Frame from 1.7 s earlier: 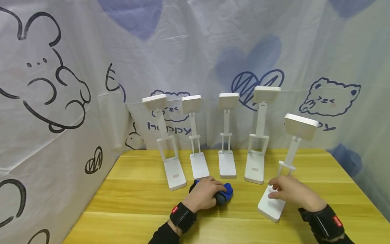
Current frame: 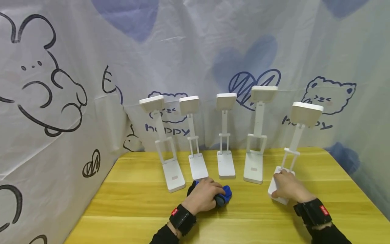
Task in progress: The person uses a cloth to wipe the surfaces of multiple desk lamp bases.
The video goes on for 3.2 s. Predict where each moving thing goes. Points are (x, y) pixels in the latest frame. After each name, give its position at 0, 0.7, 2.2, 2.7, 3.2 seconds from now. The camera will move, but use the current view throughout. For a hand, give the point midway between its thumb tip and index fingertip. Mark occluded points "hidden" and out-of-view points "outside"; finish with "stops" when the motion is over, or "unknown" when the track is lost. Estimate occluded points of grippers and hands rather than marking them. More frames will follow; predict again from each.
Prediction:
white folding desk lamp: (292, 150) (297, 142) (295, 140) stops
blue and dark gray cloth: (221, 196) (220, 196) (233, 201) (238, 208) (228, 211)
left hand: (217, 190) (218, 191) (231, 194) (238, 203) (224, 195)
right hand: (268, 185) (272, 176) (251, 173) (236, 195) (230, 199)

